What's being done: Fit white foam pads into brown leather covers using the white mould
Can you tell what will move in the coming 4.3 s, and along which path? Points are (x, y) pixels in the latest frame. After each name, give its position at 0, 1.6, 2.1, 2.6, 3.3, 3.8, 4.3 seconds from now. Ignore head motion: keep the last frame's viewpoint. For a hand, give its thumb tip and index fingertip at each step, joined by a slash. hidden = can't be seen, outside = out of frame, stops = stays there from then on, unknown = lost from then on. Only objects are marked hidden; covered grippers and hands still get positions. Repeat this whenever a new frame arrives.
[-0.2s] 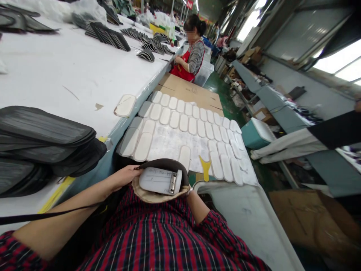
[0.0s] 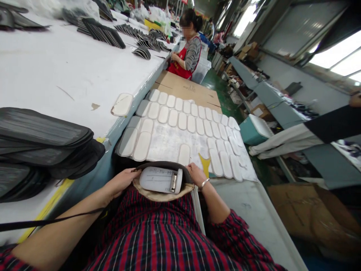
brown leather cover: (164, 179) (167, 179) (169, 174) (168, 181) stops
white hinged mould: (161, 181) (166, 179) stops

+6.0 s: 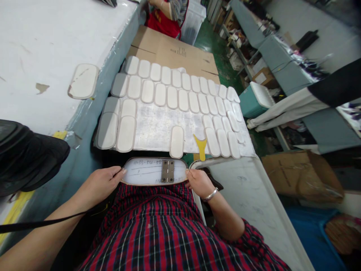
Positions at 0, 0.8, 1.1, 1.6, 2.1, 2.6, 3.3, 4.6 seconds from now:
brown leather cover: (155, 172) (156, 175) (156, 175) (156, 175) (155, 174) (153, 172) (154, 174) (153, 195)
white hinged mould: (155, 172) (156, 173) (156, 173) (156, 173) (155, 173) (154, 175) (154, 175) (150, 186)
white oval foam pad: (177, 142) (177, 142) (177, 142) (177, 142) (177, 142) (177, 142) (177, 142) (166, 158)
left hand: (126, 172)/(120, 181) (119, 176)/(117, 182) (118, 176)/(117, 180) (123, 170)/(116, 181) (125, 170)/(116, 180) (131, 161)/(129, 168) (127, 189)/(125, 192) (127, 167)/(131, 152)
right hand: (187, 172)/(186, 180) (185, 174)/(185, 183) (186, 173)/(185, 183) (186, 172)/(187, 182) (186, 173)/(187, 182) (182, 165)/(183, 169) (175, 188)/(178, 189) (187, 167)/(181, 155)

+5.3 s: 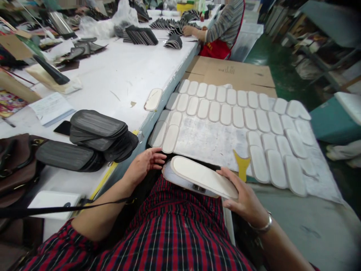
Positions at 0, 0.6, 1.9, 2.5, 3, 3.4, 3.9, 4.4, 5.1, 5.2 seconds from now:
brown leather cover: (189, 190) (189, 187) (187, 183) (190, 175) (190, 177) stops
white oval foam pad: (203, 177) (192, 178) (190, 177) (190, 178) (189, 176) (188, 175) (189, 176) (188, 175) (192, 176) (191, 176)
left hand: (153, 152)/(164, 154) (171, 171)/(173, 166) (169, 177)/(169, 159) (188, 205)/(200, 184) (199, 208)/(210, 187) (198, 201)/(215, 186) (200, 199)/(214, 187) (202, 205)/(214, 186) (171, 162)/(173, 158) (163, 158)/(160, 162)
right hand: (218, 202)/(221, 169) (202, 194)/(208, 171) (200, 191)/(203, 170) (212, 186)/(216, 164) (264, 177)/(256, 167) (224, 189)/(227, 185) (225, 187)/(221, 184) (224, 185)/(221, 189) (218, 184)/(222, 188) (218, 184)/(223, 189)

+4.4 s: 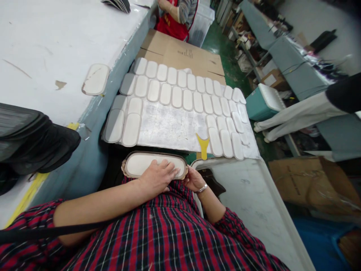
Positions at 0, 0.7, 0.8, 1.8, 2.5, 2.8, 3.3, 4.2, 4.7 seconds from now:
left hand: (170, 191)/(179, 170) (127, 156)/(129, 151) (117, 154)/(115, 158) (146, 160)/(151, 144) (152, 160)/(169, 156) (154, 165)/(169, 161) (136, 160)/(148, 152) (137, 168)/(146, 160) (150, 187)/(152, 180)
right hand: (188, 167)/(186, 171) (182, 167)/(187, 170) (182, 167)/(187, 171) (177, 159)/(178, 151) (180, 162)/(172, 156) (179, 167)/(171, 158) (159, 149)/(153, 155) (158, 154)/(154, 151) (171, 188)/(169, 185)

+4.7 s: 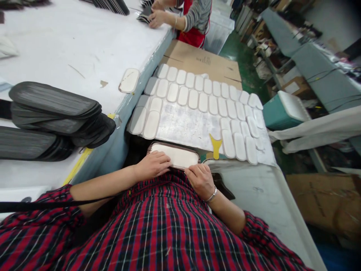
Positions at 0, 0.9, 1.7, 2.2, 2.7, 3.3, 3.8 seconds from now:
brown leather cover: (174, 157) (174, 155) (173, 155) (166, 154) (163, 152) (172, 155) (175, 157)
white oval foam pad: (174, 157) (174, 155) (173, 155) (166, 153) (162, 152) (173, 155) (175, 156)
left hand: (170, 170)/(171, 165) (173, 165)/(170, 165) (169, 162)/(170, 152) (156, 162)/(154, 139) (155, 160)/(154, 140) (157, 160)/(156, 137) (184, 169)/(188, 147)
right hand: (187, 174)/(185, 172) (186, 169)/(188, 171) (186, 165)/(188, 150) (166, 165)/(173, 143) (157, 163)/(164, 141) (189, 168)/(192, 145) (187, 168)/(180, 177)

